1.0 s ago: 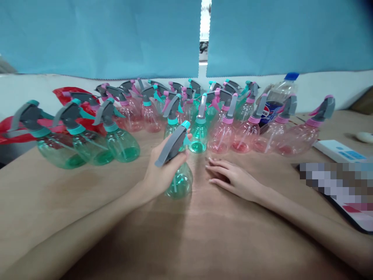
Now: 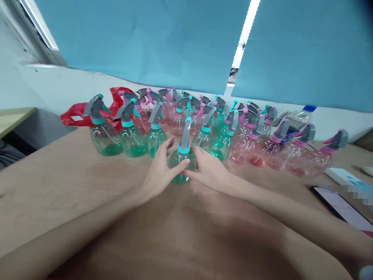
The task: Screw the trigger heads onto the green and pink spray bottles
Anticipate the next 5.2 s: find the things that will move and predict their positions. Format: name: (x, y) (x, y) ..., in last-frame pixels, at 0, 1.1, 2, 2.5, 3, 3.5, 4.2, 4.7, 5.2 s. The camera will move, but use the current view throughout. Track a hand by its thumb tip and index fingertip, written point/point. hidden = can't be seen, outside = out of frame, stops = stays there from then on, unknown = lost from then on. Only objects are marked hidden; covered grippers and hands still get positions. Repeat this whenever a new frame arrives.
green spray bottle with grey trigger head: (182, 158) (181, 139) (181, 136) stops
green spray bottle with grey trigger head: (204, 138) (204, 138) (203, 139) (203, 143) (210, 165) (220, 177) (220, 170) (221, 170) (222, 169)
left hand: (188, 159)/(175, 138) (171, 173)/(173, 167) (176, 171)/(180, 166) (189, 169)/(190, 163) (224, 157)/(216, 134) (233, 162)/(236, 146) (231, 160)/(239, 150) (231, 160)/(236, 156) (235, 157)/(238, 148)
right hand: (181, 169)/(186, 155) (180, 148)/(185, 129) (194, 140)/(207, 125) (194, 145)/(207, 135) (202, 173)/(210, 154) (215, 197)/(216, 165) (235, 190)/(229, 172) (236, 188)/(229, 172) (237, 187)/(230, 172)

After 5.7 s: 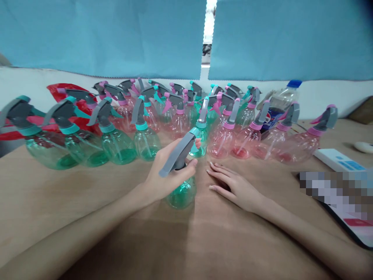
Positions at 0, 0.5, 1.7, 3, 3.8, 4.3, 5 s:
left hand: (194, 162)/(199, 147) (195, 162)/(199, 147) (188, 162)/(193, 160) (193, 165)/(198, 142) (192, 166)/(198, 142) (191, 166)/(197, 147) (191, 168)/(197, 156)

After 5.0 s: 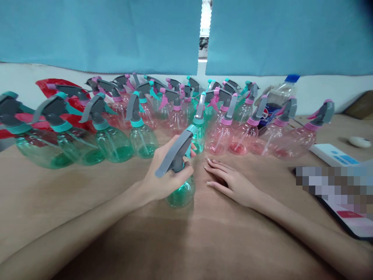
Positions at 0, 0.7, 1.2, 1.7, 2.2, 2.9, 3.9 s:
left hand: (187, 165)/(193, 153) (188, 162)/(196, 138) (190, 162)/(195, 140) (192, 162)/(196, 140) (190, 162)/(196, 140) (190, 162)/(195, 142) (189, 166)/(196, 151)

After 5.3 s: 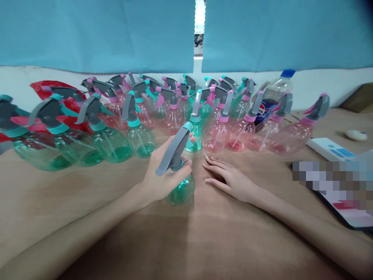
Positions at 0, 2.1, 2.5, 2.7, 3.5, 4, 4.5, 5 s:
green spray bottle with grey trigger head: (179, 175) (180, 173) (182, 174) (183, 172) (169, 160) (164, 139) (166, 135) (165, 131)
left hand: (188, 162)/(193, 139) (190, 159)/(194, 134) (191, 159)/(192, 133) (191, 159)/(192, 131) (172, 164)/(157, 132) (145, 168)/(144, 156) (150, 167)/(152, 156) (162, 164)/(163, 154)
right hand: (208, 182)/(201, 166) (208, 182)/(202, 166) (208, 181)/(202, 166) (208, 184)/(202, 169) (170, 171)/(172, 153) (156, 149)/(169, 135) (159, 142)/(171, 122) (184, 137)/(191, 128)

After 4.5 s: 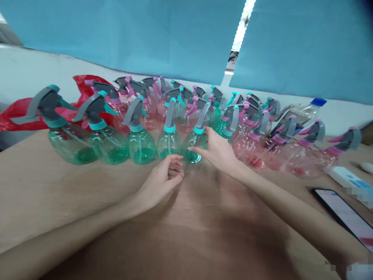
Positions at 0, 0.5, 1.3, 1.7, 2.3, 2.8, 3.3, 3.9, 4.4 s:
green spray bottle with grey trigger head: (225, 138) (225, 138) (223, 142) (234, 162) (248, 193) (240, 199) (239, 199) (241, 197) (244, 197)
left hand: (182, 173)/(183, 161) (194, 171)/(194, 161) (220, 173)/(219, 165) (243, 158)/(231, 133) (269, 177)/(266, 163) (249, 180)/(255, 169) (245, 181)/(250, 176) (247, 181)/(255, 170) (250, 182)/(256, 168)
right hand: (190, 148)/(201, 130) (225, 148)/(229, 140) (218, 145)/(225, 135) (227, 167)/(233, 151) (238, 216)/(242, 179) (236, 219)/(230, 180) (238, 203)/(231, 180) stops

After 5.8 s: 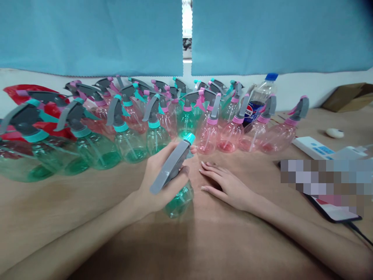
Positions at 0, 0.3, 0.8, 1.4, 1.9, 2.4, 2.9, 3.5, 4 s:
left hand: (187, 169)/(192, 157) (187, 170)/(192, 157) (187, 168)/(192, 155) (184, 169)/(192, 156) (183, 169)/(189, 166) (183, 171)/(191, 162) (187, 169)/(192, 156) stops

